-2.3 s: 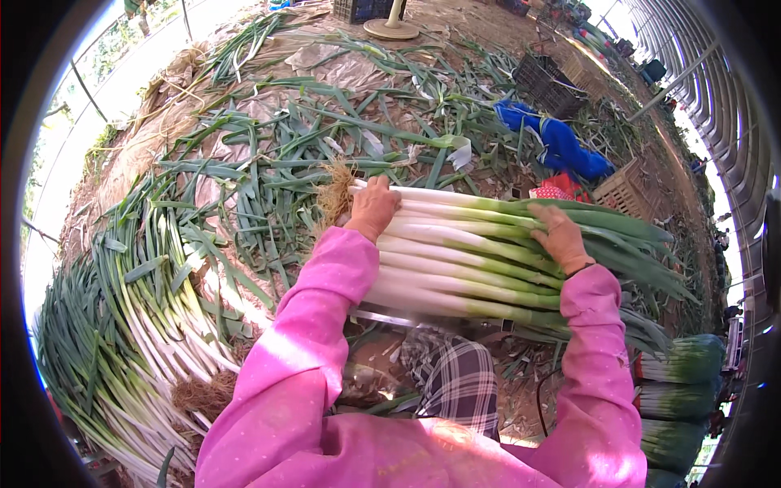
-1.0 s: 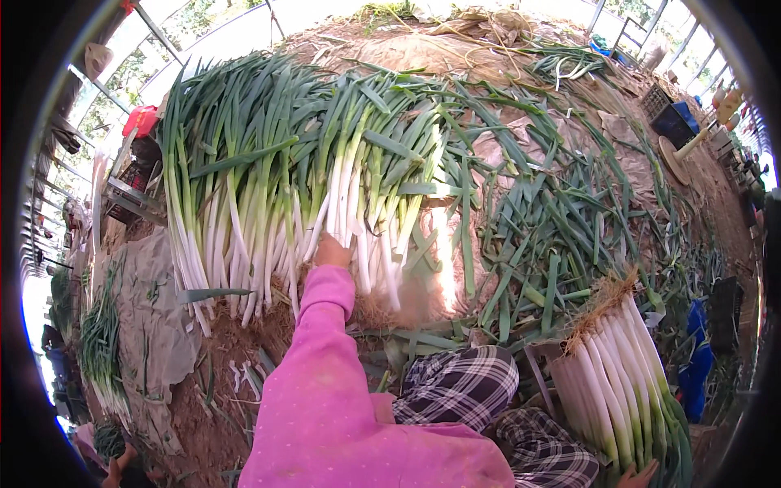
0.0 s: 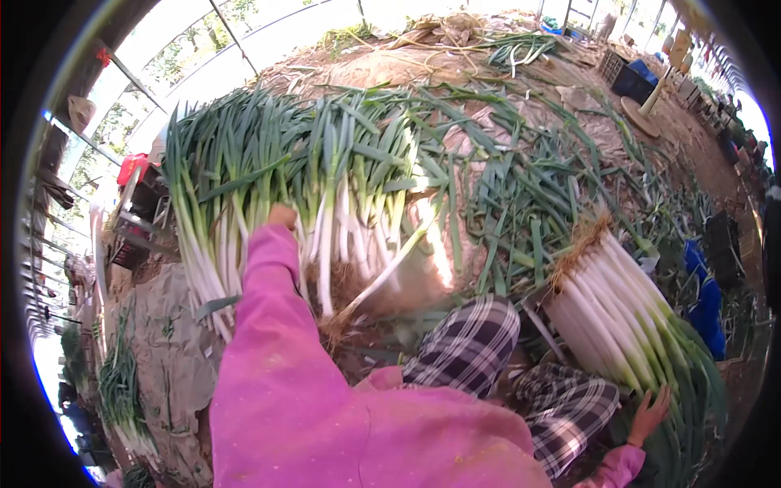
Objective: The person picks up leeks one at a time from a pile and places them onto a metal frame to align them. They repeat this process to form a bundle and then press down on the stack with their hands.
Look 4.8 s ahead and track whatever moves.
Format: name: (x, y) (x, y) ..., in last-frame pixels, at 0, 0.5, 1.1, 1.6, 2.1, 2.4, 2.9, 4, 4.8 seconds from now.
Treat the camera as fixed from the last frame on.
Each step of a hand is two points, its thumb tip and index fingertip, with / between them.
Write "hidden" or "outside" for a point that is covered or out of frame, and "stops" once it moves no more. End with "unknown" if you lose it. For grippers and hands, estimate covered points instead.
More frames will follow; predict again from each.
long leek with dark green leaves: hidden (337, 226) (344, 233) (335, 189) (566, 81) (688, 316) (645, 367) (627, 356) (627, 356)
short leek with trimmed top: (395, 261) (395, 261) (395, 261) (395, 261) (395, 261) (395, 261) (395, 261) (527, 264) (729, 299)
left hand: (285, 214)/(277, 220) (343, 296)/(337, 294) (366, 318)/(369, 314) (317, 227)/(307, 224) (479, 174)/(479, 145) (655, 285)/(670, 271) (619, 326)/(631, 318) (498, 251)/(499, 258) (684, 252)/(709, 255)
right hand: (648, 384)/(662, 374) (648, 378)/(663, 368) (640, 444)/(657, 444) (657, 379)/(675, 366) (670, 296)/(666, 268) unknown

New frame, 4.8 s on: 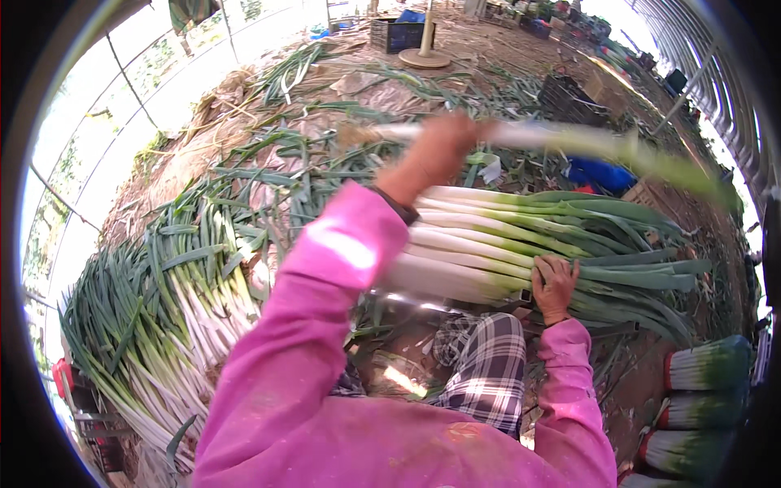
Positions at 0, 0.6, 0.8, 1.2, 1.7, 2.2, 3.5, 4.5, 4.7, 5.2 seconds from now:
short leek with trimmed top: (543, 137) (502, 236) stops
long leek with broad green leaves: hidden hidden hidden hidden hidden hidden (227, 334) (48, 221) (164, 43) (520, 250)
left hand: (463, 142)/(492, 120) (477, 236)/(487, 223) (475, 228)/(483, 218) (422, 214)/(426, 201) (336, 212)/(336, 211) (410, 211)/(406, 198) (266, 379)/(270, 373) (65, 202)/(63, 192) (145, 55)/(146, 48) (500, 245)/(510, 229)
right hand: (537, 268)/(539, 258) (530, 268)/(533, 257) (531, 267)/(533, 257) (536, 268)/(538, 258) (534, 266)/(538, 256) (539, 265)/(542, 254) (562, 256)/(566, 243) (540, 264)/(542, 249) (529, 259)/(532, 248) (526, 268)/(531, 260)

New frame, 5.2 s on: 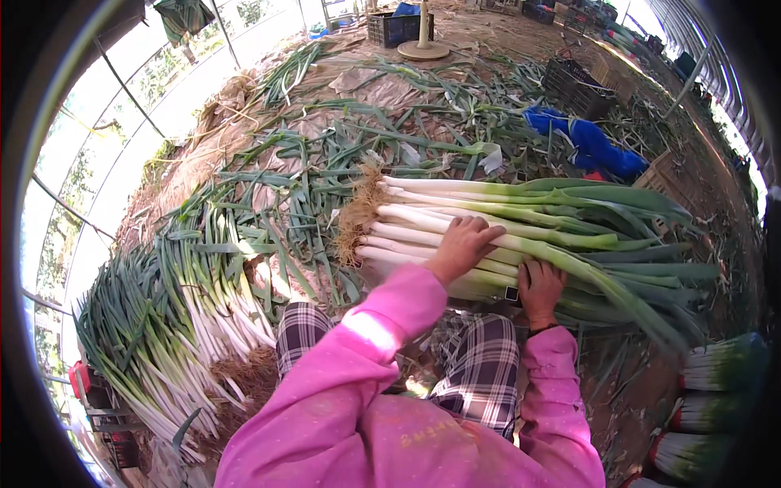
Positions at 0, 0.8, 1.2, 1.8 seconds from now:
left hand: (492, 240)/(501, 222) (484, 239)/(488, 225) (406, 207)/(406, 199) (399, 215)/(397, 210)
right hand: (522, 264)/(528, 255) (528, 263)/(529, 252) (528, 248)/(534, 236) (536, 247)/(540, 238)

